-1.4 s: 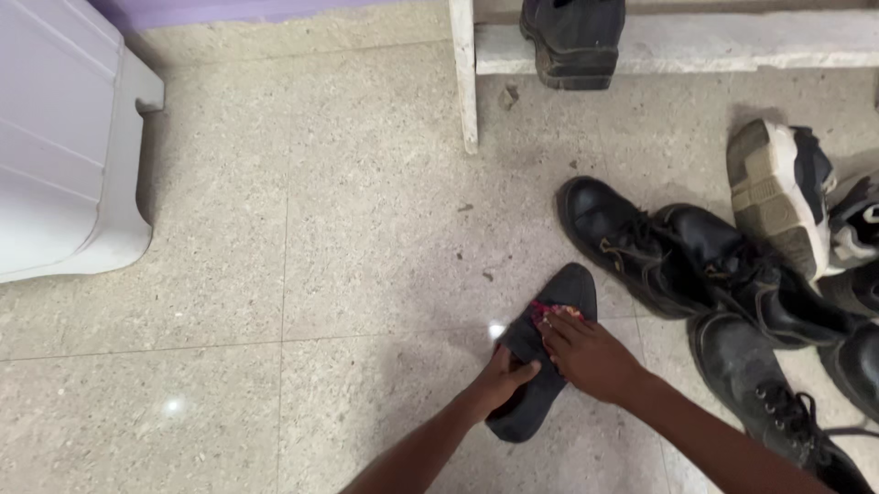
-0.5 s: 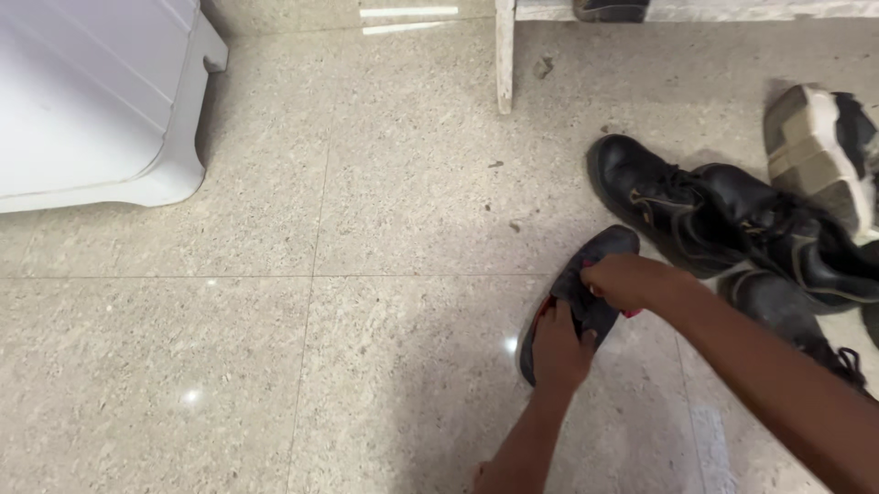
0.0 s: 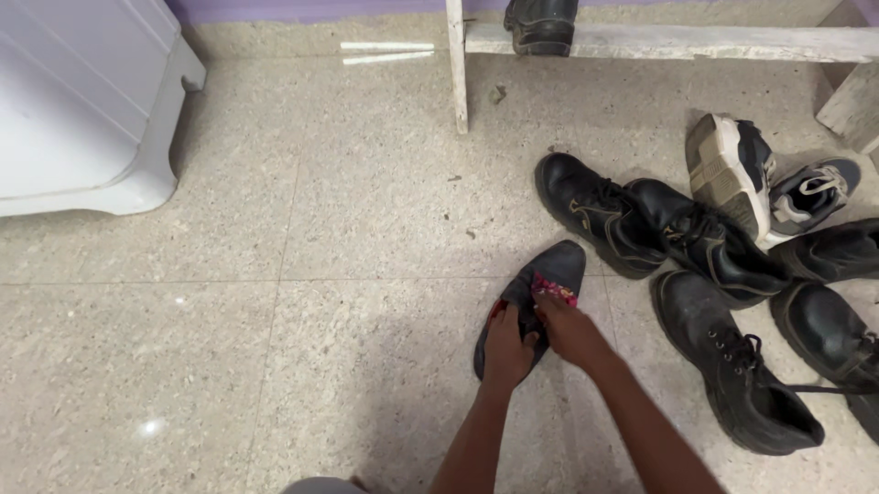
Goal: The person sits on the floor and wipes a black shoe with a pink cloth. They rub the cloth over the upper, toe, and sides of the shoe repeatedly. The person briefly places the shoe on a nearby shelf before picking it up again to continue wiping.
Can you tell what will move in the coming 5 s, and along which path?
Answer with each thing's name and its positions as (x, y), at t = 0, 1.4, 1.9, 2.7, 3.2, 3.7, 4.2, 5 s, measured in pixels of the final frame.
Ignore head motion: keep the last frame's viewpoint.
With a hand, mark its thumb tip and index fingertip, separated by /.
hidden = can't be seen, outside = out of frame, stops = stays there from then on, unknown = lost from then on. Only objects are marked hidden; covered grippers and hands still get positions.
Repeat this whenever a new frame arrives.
black loafer with red lining: (529, 310) (492, 336) (498, 345) (501, 358) (504, 356) (504, 347) (500, 351) (499, 344)
pink patterned cloth: (554, 291) (525, 315) (544, 290) (553, 301) (552, 301) (534, 317) (543, 306) (534, 313)
left hand: (534, 337)/(514, 305) (486, 319)/(493, 331) (491, 324)/(488, 348) (493, 330)/(501, 345) (493, 330)/(498, 349) (491, 326)/(499, 340) (490, 332)/(501, 334) (486, 323)/(499, 331)
right hand: (544, 319)/(536, 293) (528, 347)/(514, 315) (530, 330)/(526, 300) (537, 335)/(535, 307) (541, 334)/(534, 307) (522, 348)/(513, 323) (532, 341)/(526, 314) (527, 347)/(529, 308)

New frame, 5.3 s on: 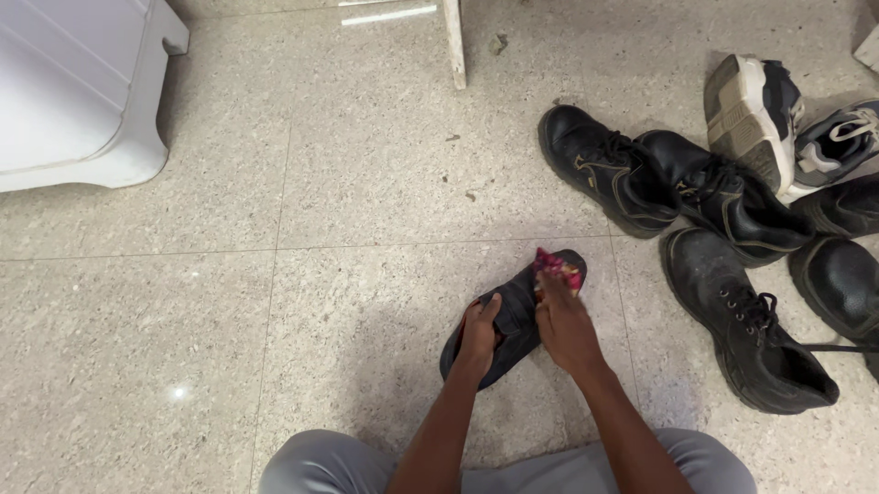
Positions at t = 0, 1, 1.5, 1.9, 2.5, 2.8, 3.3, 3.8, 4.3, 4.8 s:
black loafer with red lining: (512, 317) (502, 321) (500, 322) (495, 322) (488, 321) (494, 321) (495, 314) stops
pink patterned cloth: (558, 272) (567, 277) (545, 279) (559, 280) (525, 294) (561, 280) (529, 303) (530, 306) (526, 299) (541, 286)
left hand: (497, 295)/(510, 298) (507, 295)/(495, 321) (504, 309)/(506, 323) (499, 305)/(498, 322) (478, 298)/(478, 307) (484, 298)/(484, 316) (493, 297)/(483, 320) (493, 296)/(486, 310) (481, 290)/(479, 313) (478, 289)/(480, 311)
right hand: (540, 311)/(543, 276) (548, 316)/(551, 276) (532, 317)/(527, 286) (542, 316)/(537, 277) (511, 330)/(513, 292) (548, 318)/(543, 282) (526, 346)/(517, 306) (513, 346)/(513, 311) (512, 345)/(512, 302) (533, 328)/(527, 291)

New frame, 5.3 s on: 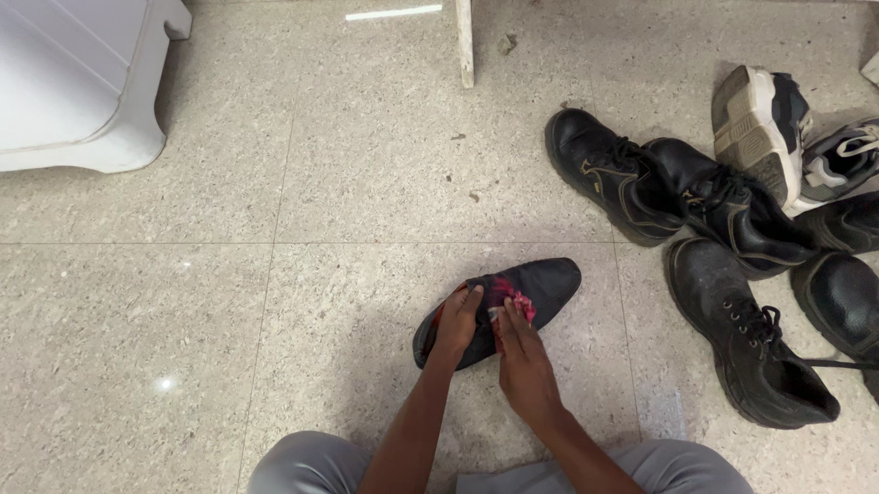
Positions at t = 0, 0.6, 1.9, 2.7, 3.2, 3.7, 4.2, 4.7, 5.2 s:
black loafer with red lining: (496, 312) (497, 314) (515, 312) (483, 284) (497, 295) (500, 304) (517, 282) (510, 292) (514, 291)
pink patterned cloth: (511, 302) (509, 297) (593, 274) (576, 283) (547, 281) (541, 297) (622, 263) (592, 262) (578, 269)
left hand: (478, 288)/(490, 303) (478, 287)/(475, 312) (516, 338)/(500, 315) (487, 300)/(468, 289) (493, 292)/(487, 299) (511, 284)/(496, 304) (523, 299)/(515, 306) (514, 300)/(512, 286) (512, 298)/(509, 289)
right hand: (510, 344)/(502, 308) (508, 338)/(499, 305) (570, 308)/(576, 275) (574, 308)/(569, 279) (534, 319)/(531, 291) (529, 330)/(523, 306) (609, 292)/(614, 264) (573, 301)/(576, 267) (559, 306)/(564, 274)

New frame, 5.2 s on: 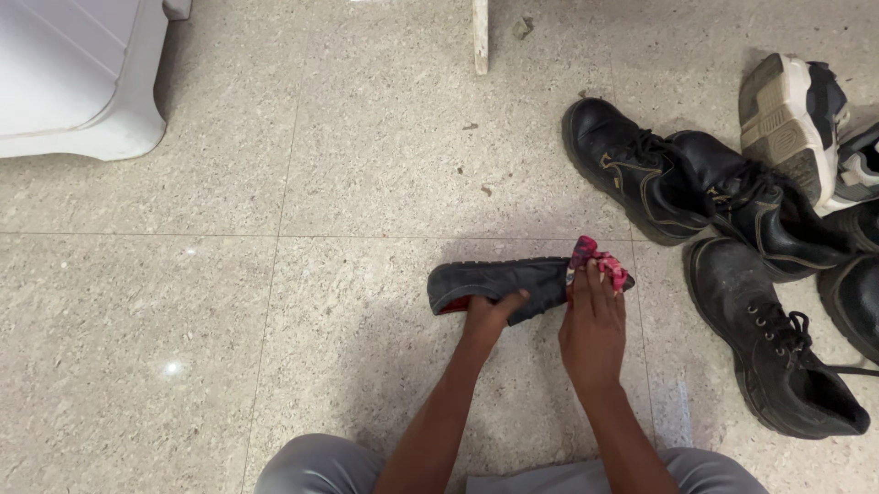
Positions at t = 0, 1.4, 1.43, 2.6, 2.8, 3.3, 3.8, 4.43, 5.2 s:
pink patterned cloth: (596, 265) (589, 261) (591, 260) (569, 265) (505, 258) (542, 278) (514, 269) (468, 247) (556, 279)
left hand: (525, 293)/(522, 283) (504, 278)/(508, 278) (504, 278)/(507, 278) (502, 287)/(502, 279) (495, 287)/(498, 271) (498, 291)/(501, 285) (495, 290)/(500, 284) (493, 287)/(484, 258) (499, 284)/(496, 277)
right hand: (575, 303)/(581, 271) (565, 301)/(572, 268) (564, 302)/(572, 267) (553, 292)/(552, 268) (506, 294)/(493, 267) (552, 315)/(532, 288) (527, 303)/(508, 282) (481, 284)/(461, 262) (575, 320)/(547, 294)

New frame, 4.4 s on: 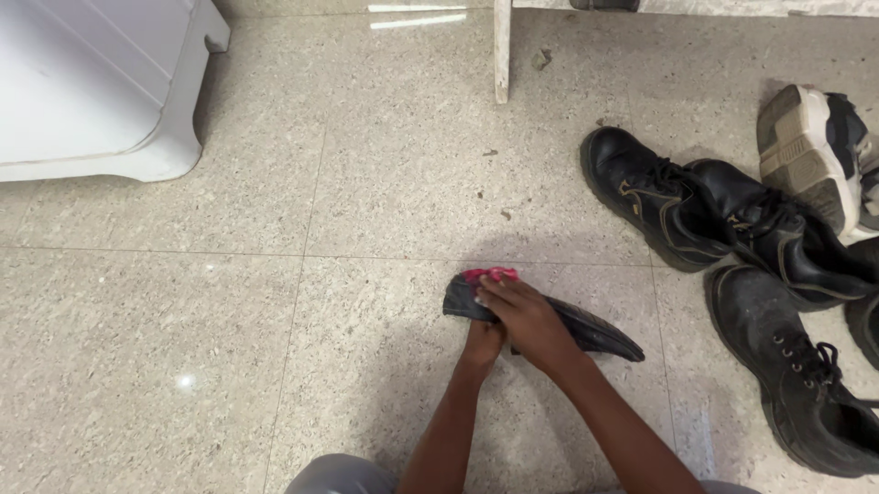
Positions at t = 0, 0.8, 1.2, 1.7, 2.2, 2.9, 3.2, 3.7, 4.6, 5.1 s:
black loafer with red lining: (538, 320) (535, 321) (537, 323) (532, 327) (552, 384) (539, 338) (547, 328) (546, 324) (550, 311) (529, 318)
pink patterned cloth: (489, 277) (578, 310) (528, 292) (573, 322) (543, 306) (582, 324) (582, 314) (580, 289) (603, 284) (616, 294)
left hand: (512, 315)/(503, 286) (518, 313)/(515, 305) (513, 316)/(513, 301) (518, 311)/(513, 304) (541, 346)/(549, 328) (529, 306)/(521, 302) (565, 335)/(550, 331) (550, 328)/(539, 319) (558, 321)/(533, 318) (545, 311)/(515, 323)
right hand: (501, 315)/(482, 292) (598, 353)/(569, 326) (540, 329)/(519, 307) (588, 357)/(567, 336) (543, 342)/(530, 312) (596, 355)/(583, 325) (575, 338)/(569, 311) (577, 320)/(569, 295) (589, 321)/(584, 291) (613, 328)/(602, 296)

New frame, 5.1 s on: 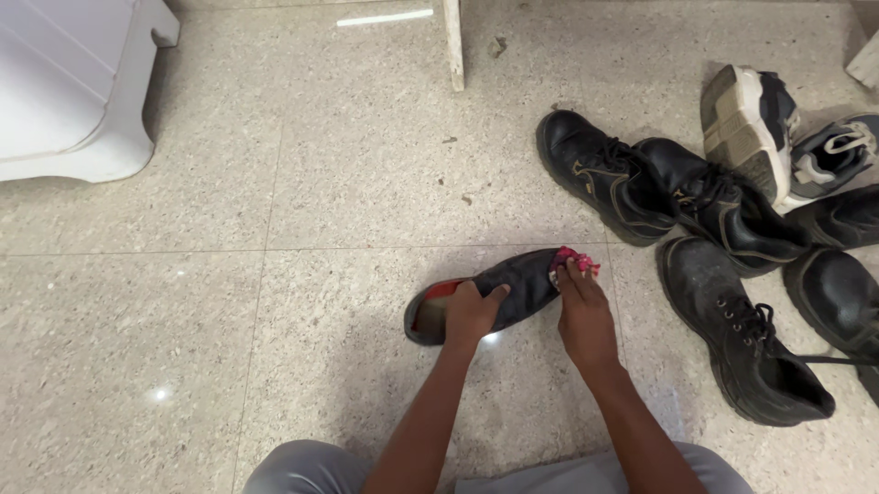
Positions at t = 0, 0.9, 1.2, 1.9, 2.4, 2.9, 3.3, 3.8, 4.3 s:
pink patterned cloth: (574, 265) (546, 252) (547, 245) (545, 253) (555, 242) (515, 262) (505, 284) (490, 271) (494, 296)
left hand: (510, 286)/(482, 300) (494, 300)/(494, 289) (496, 299)/(496, 292) (477, 280)/(476, 309) (479, 288)/(489, 292) (477, 298)/(487, 290) (476, 281)/(488, 284) (468, 272)/(485, 289) (475, 275)/(485, 296)
right hand: (572, 297)/(561, 267) (527, 297)/(529, 259) (524, 283)/(532, 252) (502, 286)/(525, 253) (511, 279)/(537, 243) (491, 308)/(499, 271) (483, 329)/(498, 287) (494, 306)/(477, 282) (498, 329)/(481, 303)

